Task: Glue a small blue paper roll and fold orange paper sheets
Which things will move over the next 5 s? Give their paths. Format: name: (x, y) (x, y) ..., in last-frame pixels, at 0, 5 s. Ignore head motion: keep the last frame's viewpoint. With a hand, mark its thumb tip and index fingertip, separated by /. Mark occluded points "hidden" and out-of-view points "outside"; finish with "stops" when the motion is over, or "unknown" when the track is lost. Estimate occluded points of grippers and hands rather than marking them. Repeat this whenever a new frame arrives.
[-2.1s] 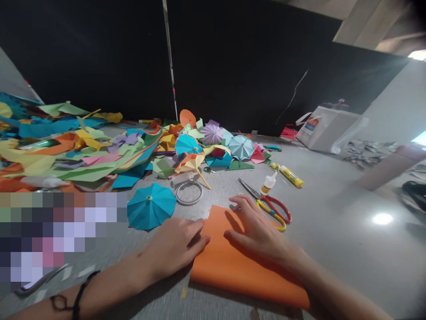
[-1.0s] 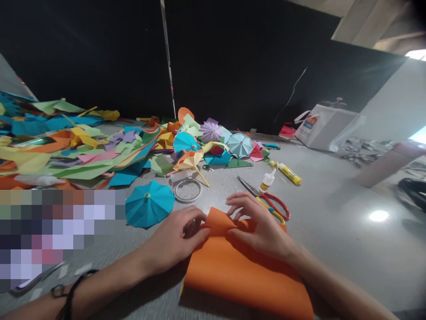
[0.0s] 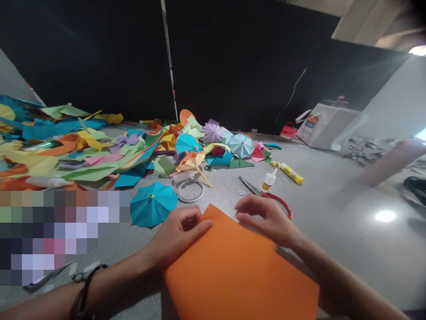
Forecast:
orange paper sheet: (236, 274) (228, 260)
left hand: (211, 219)/(196, 234) (209, 234)/(207, 246)
right hand: (238, 216)/(238, 214) (237, 256)/(240, 254)

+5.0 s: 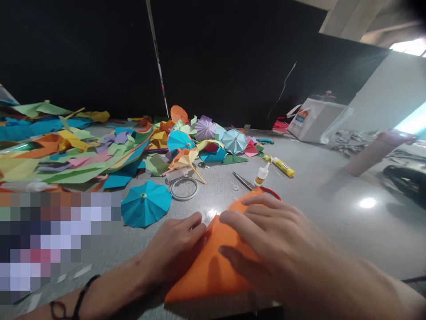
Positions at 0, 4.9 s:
orange paper sheet: (223, 253) (225, 267)
right hand: (231, 249)/(234, 247) (218, 213)/(216, 215)

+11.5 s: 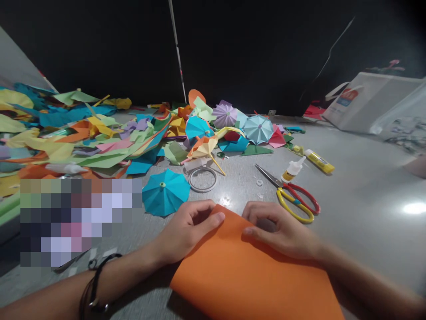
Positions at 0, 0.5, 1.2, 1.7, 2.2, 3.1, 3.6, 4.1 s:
orange paper sheet: (252, 274) (249, 271) (248, 268) stops

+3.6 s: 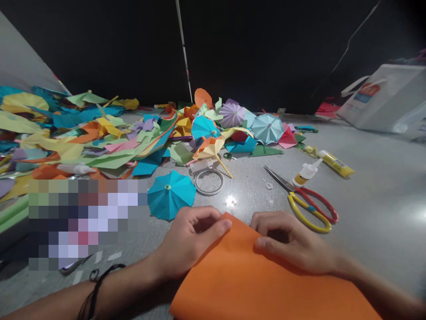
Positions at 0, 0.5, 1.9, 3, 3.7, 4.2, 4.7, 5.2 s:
orange paper sheet: (261, 284) (261, 283) (258, 282) (259, 289) (251, 274) (259, 272) (263, 259) (244, 215)
left hand: (234, 223)/(226, 239) (234, 221)/(226, 238) (233, 220)/(224, 238) (227, 221)/(212, 235) (222, 217)/(214, 231) (222, 217)/(217, 229) (218, 216)/(217, 226) (213, 215)/(210, 234)
right hand: (253, 243)/(269, 256) (252, 242)/(270, 256) (250, 247)/(267, 253) (254, 242)/(258, 248) (286, 243)/(291, 252) (307, 255)/(304, 242) (308, 235)/(303, 211) (316, 217)/(315, 196)

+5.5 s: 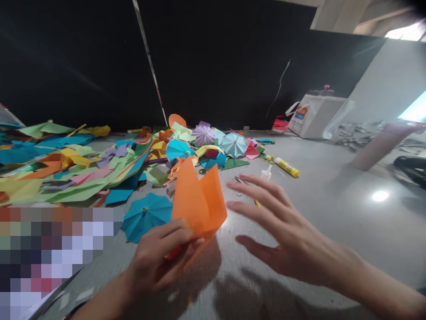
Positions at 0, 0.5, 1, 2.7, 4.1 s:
orange paper sheet: (196, 204) (211, 211) (240, 274) (238, 238) (236, 248)
left hand: (193, 240)/(198, 251) (191, 245)/(193, 260) (183, 224)/(176, 248) (184, 215)/(174, 231) (194, 216)/(182, 238)
right hand: (243, 232)/(227, 210) (224, 235)/(228, 237) (264, 229)/(277, 237) (281, 202)/(279, 210) (266, 207)/(266, 213)

